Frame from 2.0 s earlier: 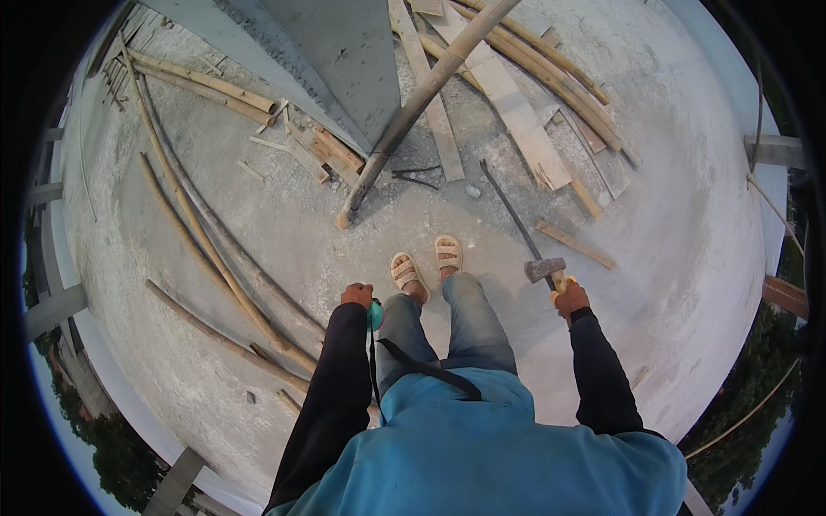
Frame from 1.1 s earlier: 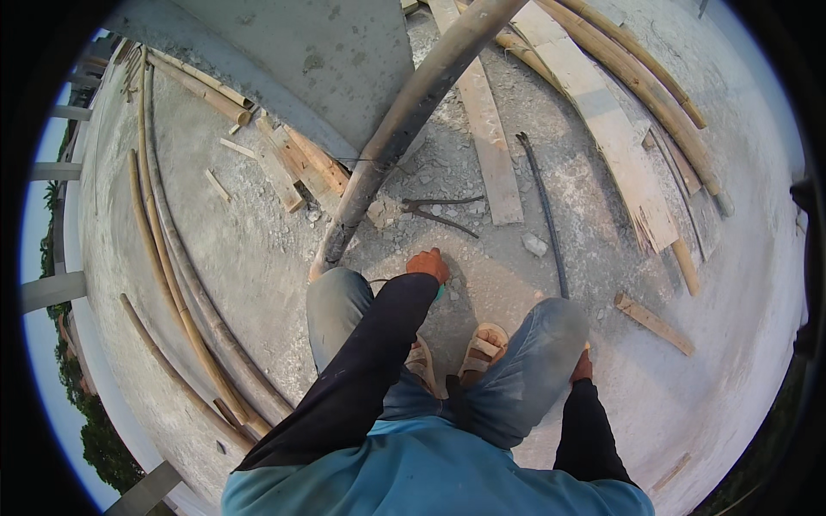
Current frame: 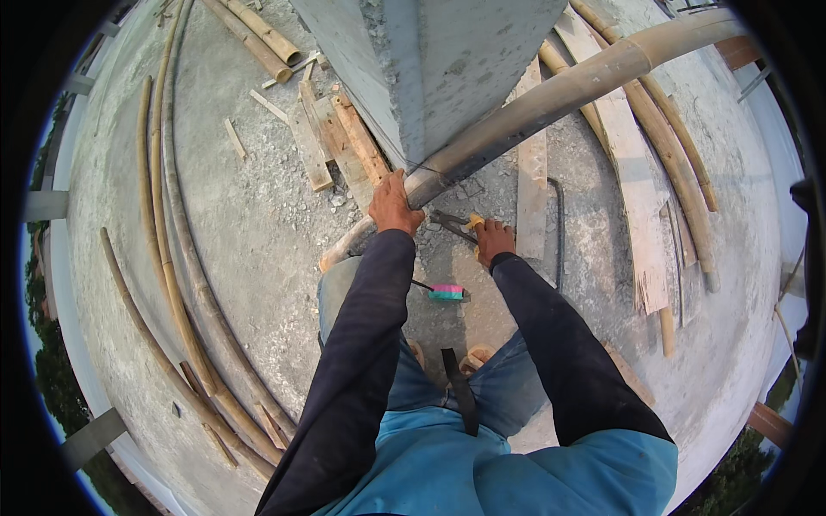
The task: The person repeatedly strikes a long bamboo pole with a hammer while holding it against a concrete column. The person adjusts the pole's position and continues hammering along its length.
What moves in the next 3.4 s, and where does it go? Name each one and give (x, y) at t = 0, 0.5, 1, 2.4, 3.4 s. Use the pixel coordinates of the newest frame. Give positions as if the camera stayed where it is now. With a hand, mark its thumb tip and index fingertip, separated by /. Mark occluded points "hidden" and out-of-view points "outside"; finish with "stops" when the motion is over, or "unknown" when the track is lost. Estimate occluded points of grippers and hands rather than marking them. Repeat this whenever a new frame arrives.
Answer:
long bamboo pole with dark stain: (542, 106) (548, 105) (556, 98) (575, 89) (575, 89)
black steel pincers: (458, 226) (470, 235) (476, 236) (469, 231) (477, 241)
left hand: (421, 213)/(400, 172) (424, 214)/(404, 173) (424, 210)/(407, 171) (482, 215)/(492, 222) (486, 216)/(493, 227)
right hand: (484, 244)/(481, 228) (470, 256)/(473, 255) (488, 260)/(482, 255) (466, 260)/(471, 259) (486, 257)/(465, 266)

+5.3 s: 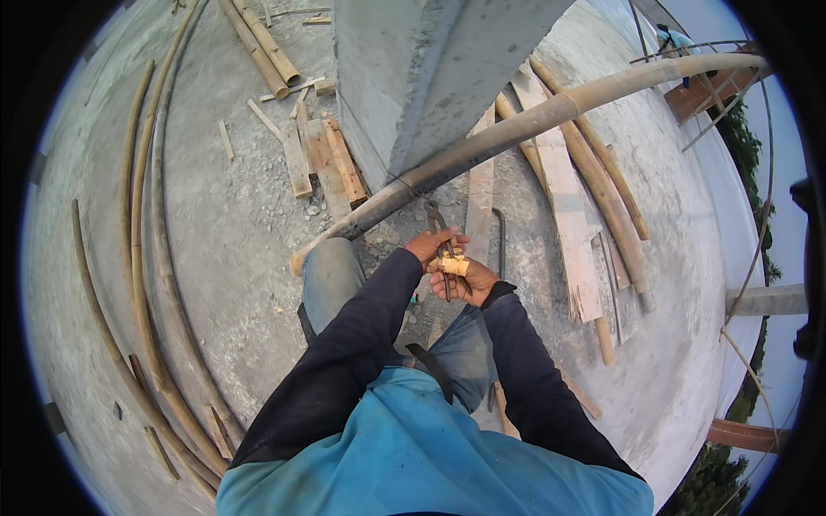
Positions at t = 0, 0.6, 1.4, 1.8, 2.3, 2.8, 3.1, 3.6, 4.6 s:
steel rebar crowbar: (502, 252) (502, 252) (502, 252) (511, 284) (511, 287) (518, 289) (559, 275) (600, 252) (562, 271)
black steel pincers: (443, 243) (416, 263) (530, 338) (532, 354) stops
left hand: (456, 225)/(462, 238) (373, 189)/(380, 195) (279, 205)/(263, 185) (283, 253)/(272, 237) (281, 264)/(270, 253) (325, 249)/(317, 236) (324, 250)/(316, 238) (473, 268)/(471, 248) (557, 295)/(547, 290)
right hand: (440, 265)/(435, 269) (421, 289)/(414, 284) (518, 350)/(524, 347) (484, 347)/(494, 342) (485, 346)/(492, 343) (497, 343)/(495, 341) (514, 337)/(515, 338) (540, 323)/(539, 329) (531, 351)/(517, 357)

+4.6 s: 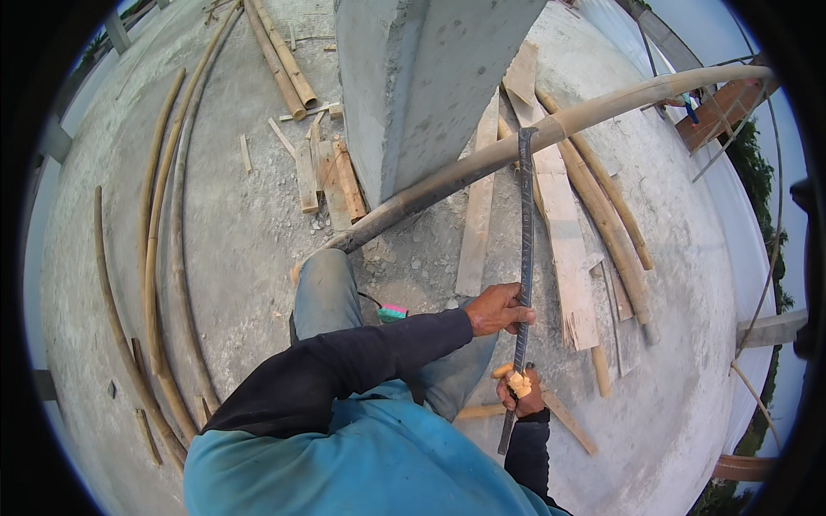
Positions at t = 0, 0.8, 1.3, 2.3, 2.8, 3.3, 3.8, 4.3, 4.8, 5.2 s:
long bamboo pole with dark stain: (516, 146) (516, 146) (516, 146) (520, 158) (522, 153) (461, 149) (433, 141) (425, 174) (491, 163) (525, 173)
wooden-handled hatchet hammer: (480, 412) (480, 412) (480, 412) (480, 412) (480, 412) (480, 412) (480, 412) (487, 396) (483, 426) (475, 377)
steel rebar crowbar: (525, 277) (467, 282) (482, 272) (484, 273) (527, 316) (518, 335) (498, 331) (538, 328) stops
left hand: (535, 312)/(528, 309) (485, 293)/(471, 300) (499, 276)/(489, 288) (393, 241)/(375, 218) (388, 240)/(377, 217) (375, 233)/(365, 207) (364, 231)/(354, 206) (373, 240)/(359, 207) (379, 245)/(367, 211) (390, 247)/(378, 222)
right hand: (511, 371)/(497, 377) (507, 368)/(505, 355) (534, 366)/(530, 338) (535, 358)/(533, 335) (521, 416)/(523, 410) (505, 393)/(514, 392) (477, 400)/(485, 395) (492, 404)/(490, 397) (473, 446)/(475, 434) (506, 424)/(501, 423)

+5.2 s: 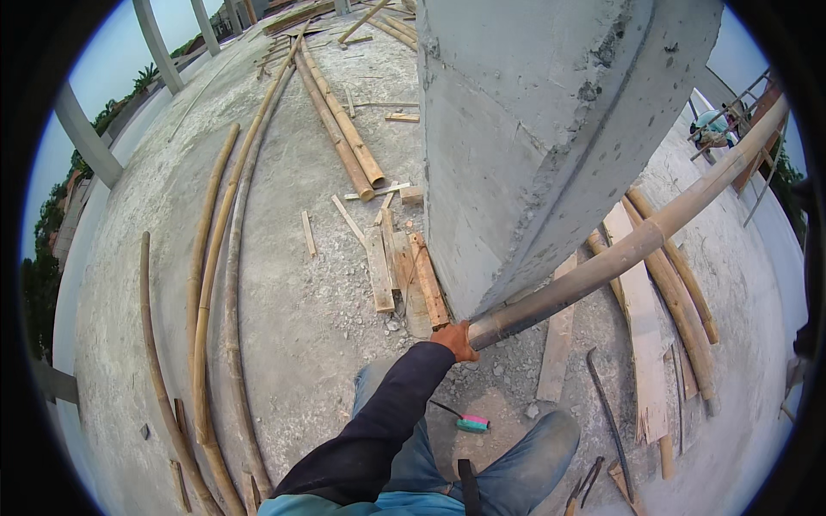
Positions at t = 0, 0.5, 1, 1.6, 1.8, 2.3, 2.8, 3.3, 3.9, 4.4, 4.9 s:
long bamboo pole with dark stain: (607, 264) (626, 251) (622, 257) (624, 254) (624, 255) (619, 258) (625, 254) (622, 255) (622, 255) (633, 267) (641, 265)
wooden-handled hatchet hammer: (562, 495) (584, 386) (497, 378) (490, 392) (487, 398) (482, 380) (466, 360) (478, 397) (479, 370) (497, 380) (579, 395)
left hand: (474, 357)/(460, 327) (472, 356)/(463, 325) (476, 358)/(466, 330) (479, 357)/(468, 329) (478, 356)/(468, 328) (480, 356)/(469, 328) (482, 356)/(470, 328) (482, 357)/(470, 327) (480, 355)/(467, 326) (490, 370)/(478, 344) (489, 375)/(478, 346)
right hand: (570, 515)/(565, 514) (581, 382)/(575, 373) (529, 369)/(518, 365) (531, 373)/(518, 369) (533, 374)/(520, 370) (544, 345)/(537, 341) (525, 323)/(514, 319) (524, 366)/(518, 363) (516, 334)/(512, 328) (539, 339)/(534, 336) (581, 371)/(582, 367)

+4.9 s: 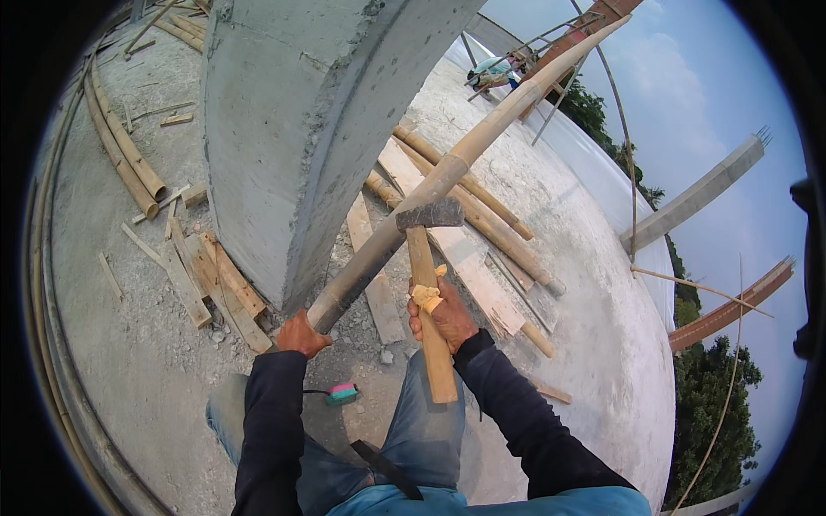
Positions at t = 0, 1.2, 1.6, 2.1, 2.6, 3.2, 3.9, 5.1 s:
long bamboo pole with dark stain: (432, 188) (419, 257) (412, 269) (424, 266) (421, 267) (421, 272) (418, 277) (419, 281)
wooden-handled hatchet hammer: (426, 284) (372, 240) (367, 243) (377, 244) (372, 245) (373, 243) (392, 260) (421, 274)
left hand: (329, 341)/(304, 319) (359, 357)/(342, 345) (358, 357)/(345, 346) (370, 361)/(350, 349) stops
right hand: (413, 288)/(412, 287) (370, 243)/(373, 239) (377, 246)/(371, 242) (388, 242)/(379, 239) (384, 249)/(374, 247) (386, 251)/(381, 247) (394, 252)/(387, 249) (429, 275)/(421, 265)

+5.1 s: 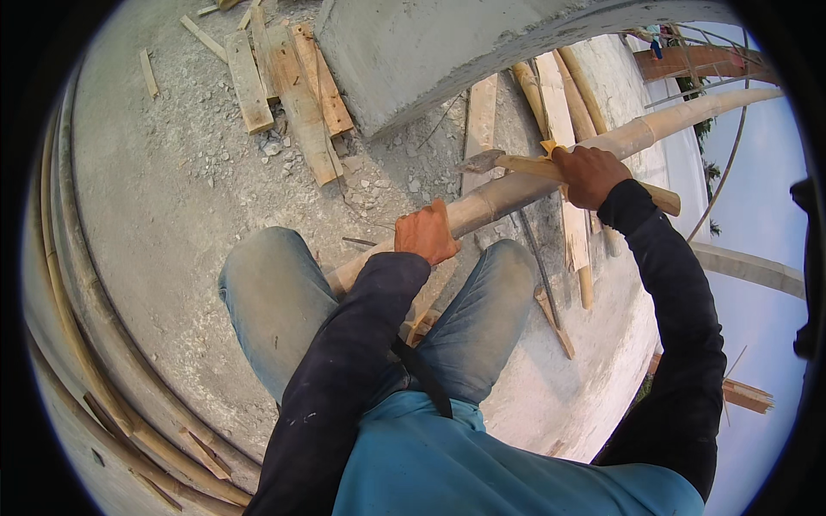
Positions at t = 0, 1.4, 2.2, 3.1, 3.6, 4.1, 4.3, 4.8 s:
long bamboo pole with dark stain: (549, 177) (486, 83) (523, 79) (569, 61) (568, 63) (567, 58) (562, 58) (558, 58)
wooden-handled hatchet hammer: (561, 172) (549, 264) (517, 300) (440, 310) (414, 306) (404, 295) stops
left hand: (452, 241)/(434, 216) (383, 162)/(362, 128) (387, 160)/(368, 130) (377, 157)/(360, 124) (380, 158)/(362, 126) (376, 157)/(356, 121) stops
right hand: (570, 179)/(565, 163) (544, 255)/(534, 250) (510, 290)/(502, 289) (441, 295)/(435, 293) (404, 308)/(403, 306) (398, 301)/(398, 300) (390, 298)/(396, 298) (390, 291)/(398, 300)

